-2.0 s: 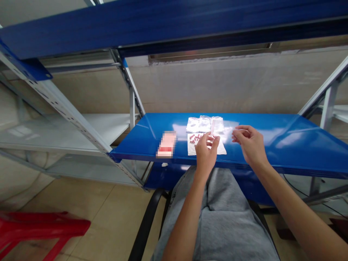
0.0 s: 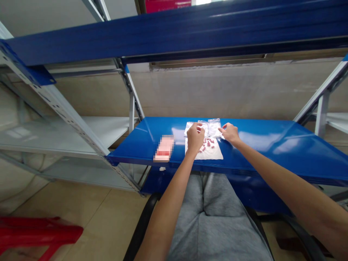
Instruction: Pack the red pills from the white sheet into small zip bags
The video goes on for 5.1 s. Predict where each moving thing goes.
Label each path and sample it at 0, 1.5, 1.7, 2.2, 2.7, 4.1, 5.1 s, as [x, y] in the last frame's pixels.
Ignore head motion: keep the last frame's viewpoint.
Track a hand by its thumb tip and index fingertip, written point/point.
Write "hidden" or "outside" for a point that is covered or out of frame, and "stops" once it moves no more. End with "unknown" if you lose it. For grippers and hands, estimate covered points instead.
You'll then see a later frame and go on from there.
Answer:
left hand: [202, 129]/[203, 126] [184, 144]/[187, 144] stops
right hand: [219, 129]/[221, 128] [231, 144]/[231, 145] [232, 145]/[231, 146] [232, 146]/[231, 146] [232, 147]/[231, 146] [231, 148]/[229, 147] [230, 148]/[228, 148]

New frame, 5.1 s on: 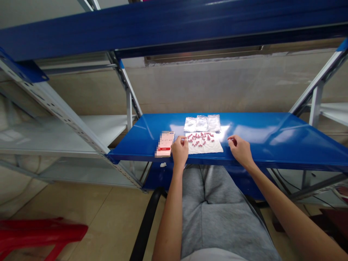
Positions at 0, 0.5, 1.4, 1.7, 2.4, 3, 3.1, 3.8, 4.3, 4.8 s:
small clear zip bag: [214, 123] [214, 123] [214, 124] [214, 121] [203, 139] [195, 154] [195, 152] [198, 145] [199, 147] [194, 148]
left hand: [185, 140]/[187, 139] [190, 137]/[192, 136] [209, 128]/[209, 124] [209, 124]/[211, 120] [199, 134]/[201, 135] [194, 147]/[190, 140] [198, 150]/[193, 139] [198, 155]/[193, 137] [200, 151]/[199, 138] [199, 153]/[193, 144]
right hand: [230, 141]/[227, 140] [228, 134]/[226, 135] [217, 129]/[220, 129] [218, 126]/[221, 127] [209, 141]/[212, 136] [202, 143]/[204, 146] [202, 143]/[204, 146] [207, 140]/[209, 144] [198, 143]/[201, 149] [204, 144]/[205, 145]

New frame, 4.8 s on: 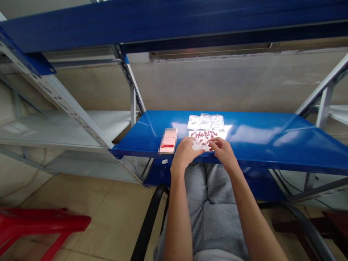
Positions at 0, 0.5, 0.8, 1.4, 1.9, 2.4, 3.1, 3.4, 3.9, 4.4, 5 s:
right hand: [209, 141]/[209, 142] [206, 143]/[206, 143] [206, 143]/[205, 144] [200, 144]/[199, 146] [205, 143]/[202, 143] [201, 141]/[199, 142] [205, 143]/[203, 143] [204, 141]/[203, 143] [208, 141]/[205, 142] [209, 142]/[206, 142] [199, 142]/[197, 145]

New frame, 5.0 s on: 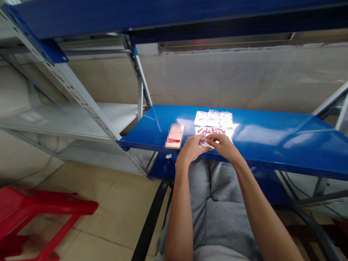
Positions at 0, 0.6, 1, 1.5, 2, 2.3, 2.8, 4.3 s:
small clear zip bag: [202, 144] [202, 143] [204, 144] [201, 143] [203, 143] [202, 142] [202, 153] [216, 144]
left hand: [211, 149]/[207, 139] [210, 148]/[205, 136] [211, 149]/[206, 137] [210, 148]/[204, 136] [212, 147]/[207, 138] [212, 145]/[208, 138] [205, 148]/[204, 146] [219, 135]/[217, 139]
right hand: [207, 139]/[205, 141] [216, 138]/[217, 139] [210, 138]/[210, 142] [216, 138]/[215, 137] [209, 137]/[209, 141] [207, 139]/[206, 144] [210, 148]/[211, 155] [223, 138]/[224, 142]

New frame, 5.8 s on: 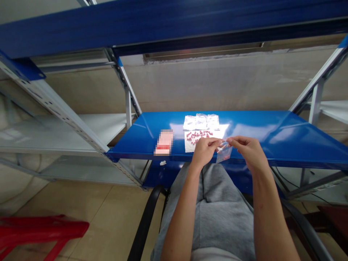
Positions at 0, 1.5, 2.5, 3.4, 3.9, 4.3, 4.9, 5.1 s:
small clear zip bag: [223, 151] [233, 143] stops
small clear zip bag: [213, 122] [213, 122] [216, 110] [197, 142] [195, 144] [180, 146] [182, 149] [183, 148]
left hand: [222, 141]/[226, 142] [218, 135]/[221, 134] [215, 113]/[210, 110] [201, 149]/[195, 132] [201, 146]/[197, 138] [186, 148]/[180, 136] [189, 153]/[185, 140] [190, 153]/[187, 140]
right hand: [227, 139]/[227, 142] [224, 127]/[226, 129] [219, 118]/[221, 119] [199, 141]/[204, 144] [198, 141]/[198, 147] [197, 142]/[195, 143] [194, 142]/[193, 143] [189, 142]/[188, 145]

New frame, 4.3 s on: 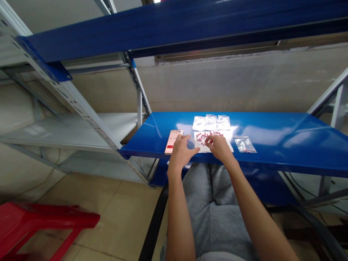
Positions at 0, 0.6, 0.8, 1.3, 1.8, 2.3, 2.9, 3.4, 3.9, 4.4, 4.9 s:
left hand: [198, 148]/[192, 136] [200, 153]/[196, 140] [201, 154]/[198, 141] [201, 152]/[196, 142] [201, 153]/[197, 142] [202, 152]/[197, 142] stops
right hand: [207, 143]/[205, 144] [205, 142]/[203, 143] [200, 143]/[199, 145] [204, 141]/[202, 142] [200, 141]/[198, 143] [207, 142]/[204, 141] [201, 141]/[199, 143] [208, 141]/[205, 140] [203, 140]/[202, 143] [209, 140]/[208, 140] [205, 140]/[205, 142]

